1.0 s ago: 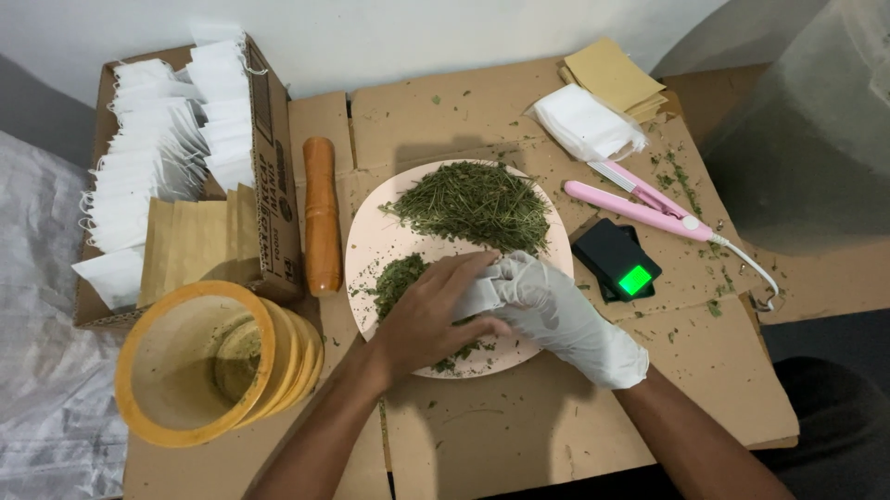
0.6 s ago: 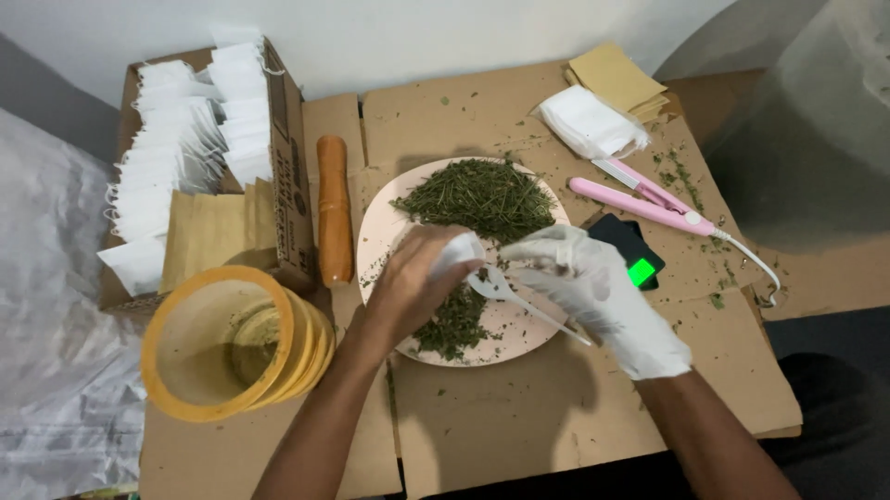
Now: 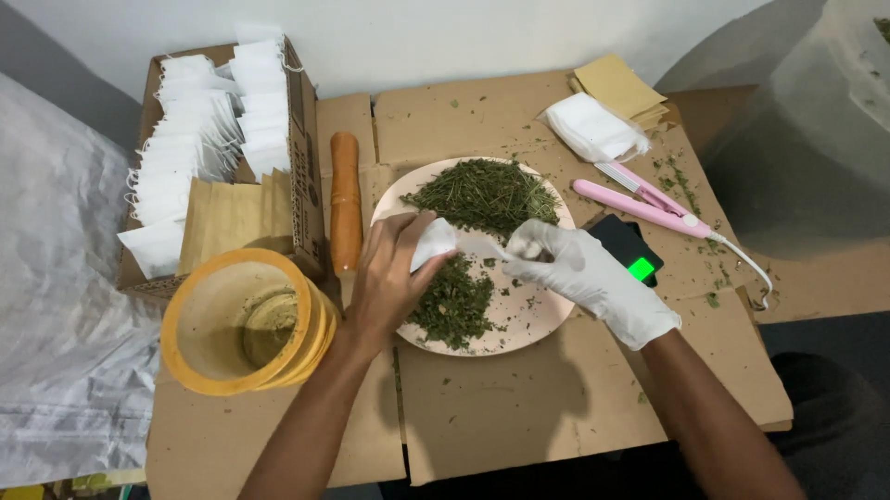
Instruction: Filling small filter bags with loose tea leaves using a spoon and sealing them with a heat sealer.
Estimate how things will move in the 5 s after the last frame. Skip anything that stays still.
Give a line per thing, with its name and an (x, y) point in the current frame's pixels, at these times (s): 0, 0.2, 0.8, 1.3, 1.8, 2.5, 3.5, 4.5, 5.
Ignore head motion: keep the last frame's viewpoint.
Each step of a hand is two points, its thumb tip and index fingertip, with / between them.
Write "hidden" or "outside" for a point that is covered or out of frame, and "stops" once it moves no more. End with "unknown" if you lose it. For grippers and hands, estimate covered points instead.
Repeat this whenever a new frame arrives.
small white filter bag: (432, 243) (427, 241) (427, 237) (427, 237) (435, 241) (443, 248) (448, 252) (442, 241) (434, 241)
white plastic spoon: (501, 254) (510, 252) (533, 247) (525, 254) (526, 259) (506, 273) (497, 220) (499, 220) (543, 226)
left hand: (450, 254)/(431, 216) (451, 250)/(426, 216) (455, 246)/(428, 219) (455, 246)/(428, 213) (461, 249)/(436, 215) (464, 260)/(446, 225) (472, 270)/(456, 230) (461, 264)/(438, 223) (458, 254)/(438, 213)
right hand: (499, 277)/(505, 254) (511, 273)/(512, 250) (538, 222)/(531, 241) (533, 233)/(527, 245) (532, 238)/(530, 256) (507, 249)/(512, 274) (498, 193)/(494, 212) (482, 215)/(474, 214) (552, 193)/(549, 206)

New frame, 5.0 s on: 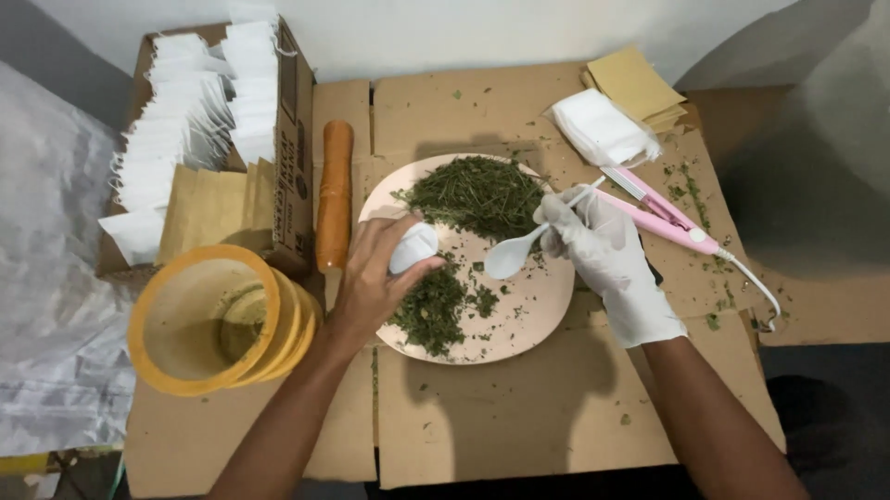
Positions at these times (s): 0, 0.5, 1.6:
white plastic spoon: (531, 237) (523, 258) (537, 240)
right hand: (542, 203)/(539, 215) (532, 237)/(527, 246) (546, 216)/(540, 226)

